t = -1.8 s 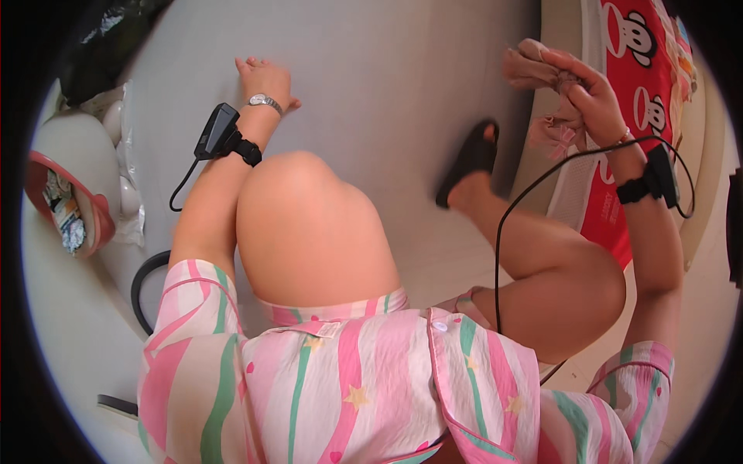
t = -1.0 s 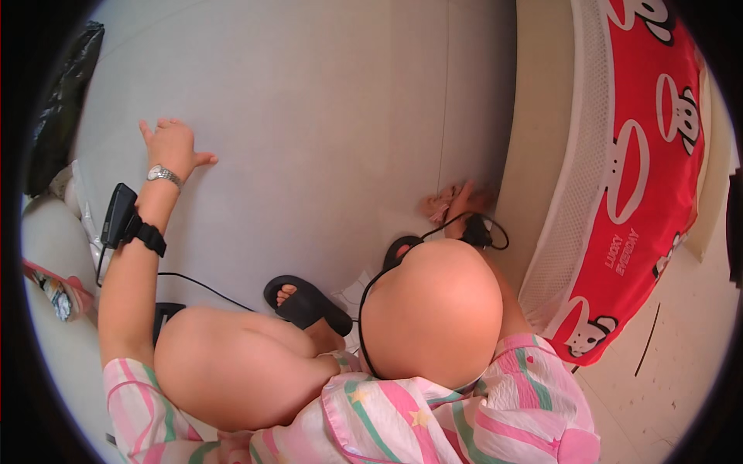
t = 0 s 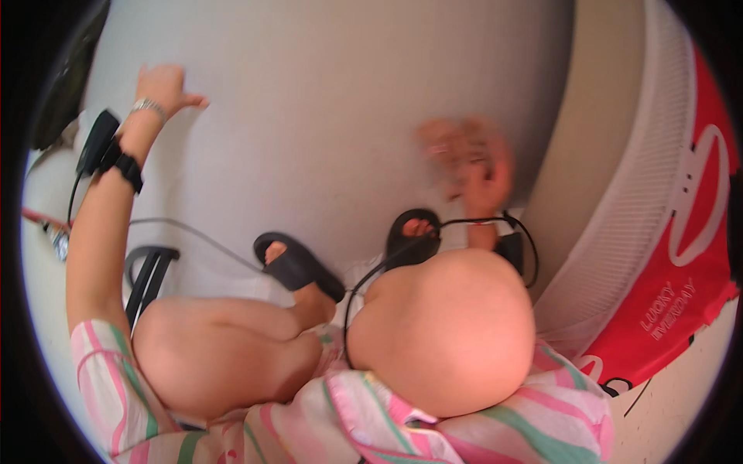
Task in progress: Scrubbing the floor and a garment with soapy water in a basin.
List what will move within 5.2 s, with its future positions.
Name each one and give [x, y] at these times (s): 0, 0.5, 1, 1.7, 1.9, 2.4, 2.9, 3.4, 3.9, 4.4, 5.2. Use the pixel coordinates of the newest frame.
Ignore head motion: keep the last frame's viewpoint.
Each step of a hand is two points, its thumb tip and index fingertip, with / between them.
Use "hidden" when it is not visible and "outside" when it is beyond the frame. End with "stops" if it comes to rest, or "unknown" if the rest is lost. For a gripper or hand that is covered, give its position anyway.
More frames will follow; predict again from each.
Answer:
beige cloth rag: [455, 148] [321, 161] [503, 204] [440, 179] [501, 196] [478, 153] [471, 144] [355, 68] [320, 127] stops
left hand: [207, 98]/[180, 85] [209, 101]/[182, 84] [213, 95]/[188, 76] [385, 137]/[419, 115] [381, 147]/[409, 126] [377, 173]/[401, 154] [351, 111]/[374, 84] [275, 49]/outside [289, 76]/[281, 4] [298, 39]/[294, 8] [295, 64]/outside
right hand: [478, 163]/[495, 140] [348, 174]/[339, 150] [478, 207]/[511, 197] [455, 202]/[461, 177] [485, 206]/[513, 197] [454, 174]/[474, 151] [466, 173]/[493, 147] [370, 109]/[369, 69] unknown

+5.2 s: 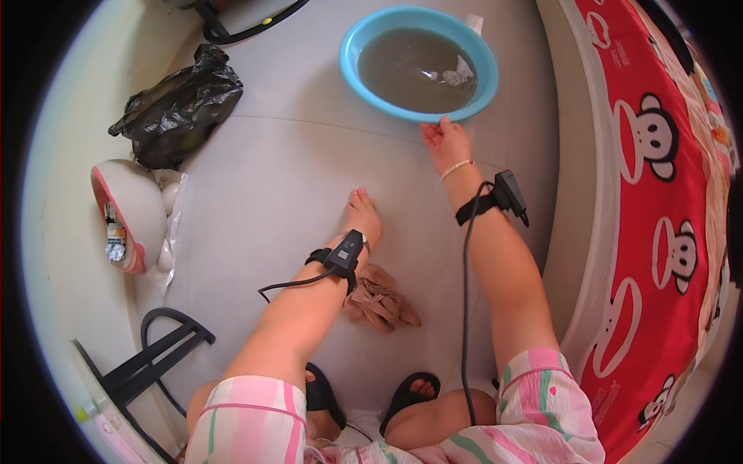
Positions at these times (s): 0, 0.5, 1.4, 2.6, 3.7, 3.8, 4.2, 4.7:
beige cloth rag: [378, 299] [378, 299] [378, 307] [381, 271] [364, 270] [363, 271] [354, 291] [347, 299]
blue plastic basin: [418, 65] [413, 135] [398, 221] [416, 226] stops
left hand: [364, 249]/[371, 197] [366, 274]/[381, 250] [349, 305]/[370, 275] [340, 264]/[360, 252] [328, 257]/[349, 248] [327, 265]/[348, 258] [329, 320]/[341, 313] [286, 341]/[287, 337]
right hand: [447, 116]/[440, 117] [437, 202]/[430, 202] [425, 285]/[421, 274] [400, 292]/[392, 275] [389, 294]/[384, 272] [389, 295]/[383, 274] [382, 303]/[367, 289] [385, 302]/[369, 290]

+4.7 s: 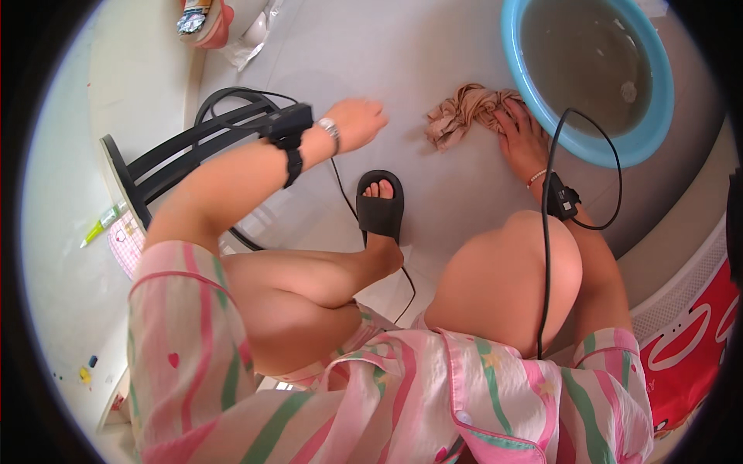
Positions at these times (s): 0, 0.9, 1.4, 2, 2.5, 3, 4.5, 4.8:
beige cloth rag: [470, 110] [462, 111] [464, 117] [461, 138] [478, 114] [494, 118] [515, 98] [537, 138]
left hand: [376, 130]/[377, 127] [342, 203]/[338, 209] [319, 356]/[314, 356] [340, 369]/[378, 360] [443, 137]/[430, 103] [456, 138]/[475, 128] [460, 144]/[476, 130] [470, 150]/[493, 149]
right hand: [506, 135]/[498, 113] [501, 133]/[494, 110] [503, 142]/[497, 119] [504, 160]/[500, 135] [503, 145]/[498, 122] [517, 142]/[506, 125] [493, 103]/[507, 71] [520, 136]/[559, 124]

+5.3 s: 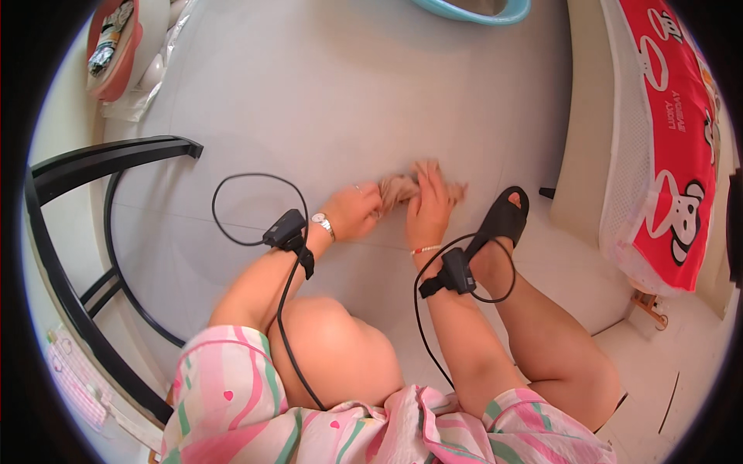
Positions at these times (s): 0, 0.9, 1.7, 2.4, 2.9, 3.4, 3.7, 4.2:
beige cloth rag: [412, 188] [422, 153] [432, 219] [433, 229] [525, 241] [494, 223] [497, 197] [473, 314]
left hand: [369, 212]/[375, 208] [387, 220]/[398, 209] [386, 283]/[401, 280] [399, 297]/[414, 293] [493, 298]/[504, 288] [481, 269]/[493, 247] [467, 246]/[486, 221] [435, 325]/[450, 321]
right hand: [419, 192]/[420, 171] [420, 153]/[428, 122] [407, 241]/[417, 208] [438, 251]/[426, 229] [507, 242]/[529, 215] [482, 168]/[486, 148] [504, 141]/[525, 124] [502, 283]/[521, 281]

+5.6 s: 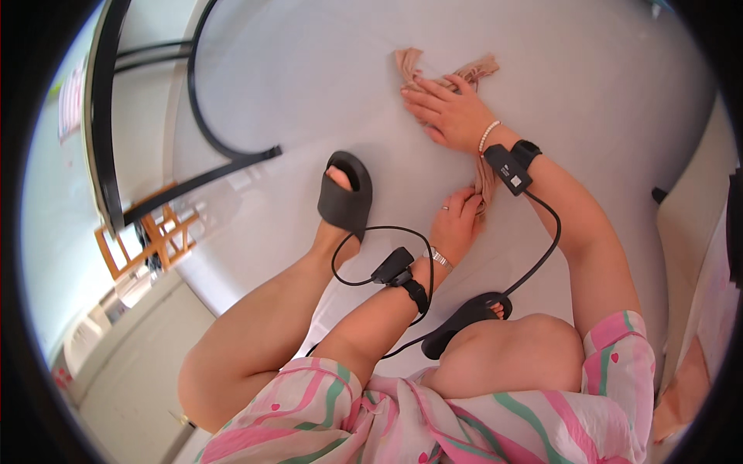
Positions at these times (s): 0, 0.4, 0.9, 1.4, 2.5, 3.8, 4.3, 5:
beige cloth rag: [459, 99] [450, 254] [506, 161] [408, 60] [497, 223] [437, 122] [409, 130] [371, 223]
left hand: [473, 217]/[477, 199] [470, 296]/[477, 289] [469, 214]/[476, 199] [464, 157]/[464, 127] [510, 286]/[528, 269] [491, 191]/[488, 185] [479, 197]/[471, 184] [460, 248]/[458, 240]
right hand: [432, 129]/[412, 107] [462, 275]/[443, 273] [515, 139]/[516, 108] [408, 40]/[397, 19] [518, 228]/[500, 216] [452, 113]/[423, 90] [420, 95]/[404, 73] [375, 249]/[358, 248]

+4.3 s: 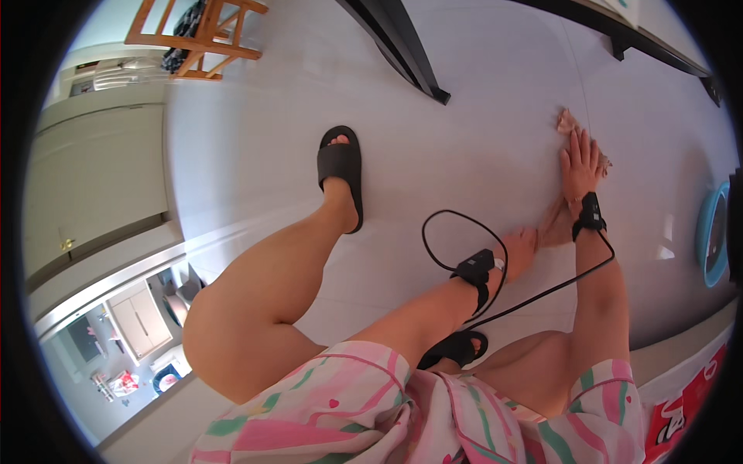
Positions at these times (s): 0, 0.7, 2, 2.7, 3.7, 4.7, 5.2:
beige cloth rag: [569, 180] [452, 196] [560, 332] [562, 261] [569, 265] stops
blue plastic basin: [717, 232] [717, 232] [717, 232] hidden [723, 216] [692, 217] [629, 163]
left hand: [531, 252]/[532, 238] [474, 269]/[478, 262] [537, 306]/[548, 305] [565, 235]/[581, 205] [535, 271]/[569, 218] [553, 272]/[590, 225] [551, 268]/[583, 229]
right hand: [567, 155]/[575, 133] [414, 210]/[402, 196] [555, 333]/[573, 332] [553, 254]/[560, 239] [695, 215]/[694, 211] [637, 191]/[645, 188] [552, 186]/[560, 163]

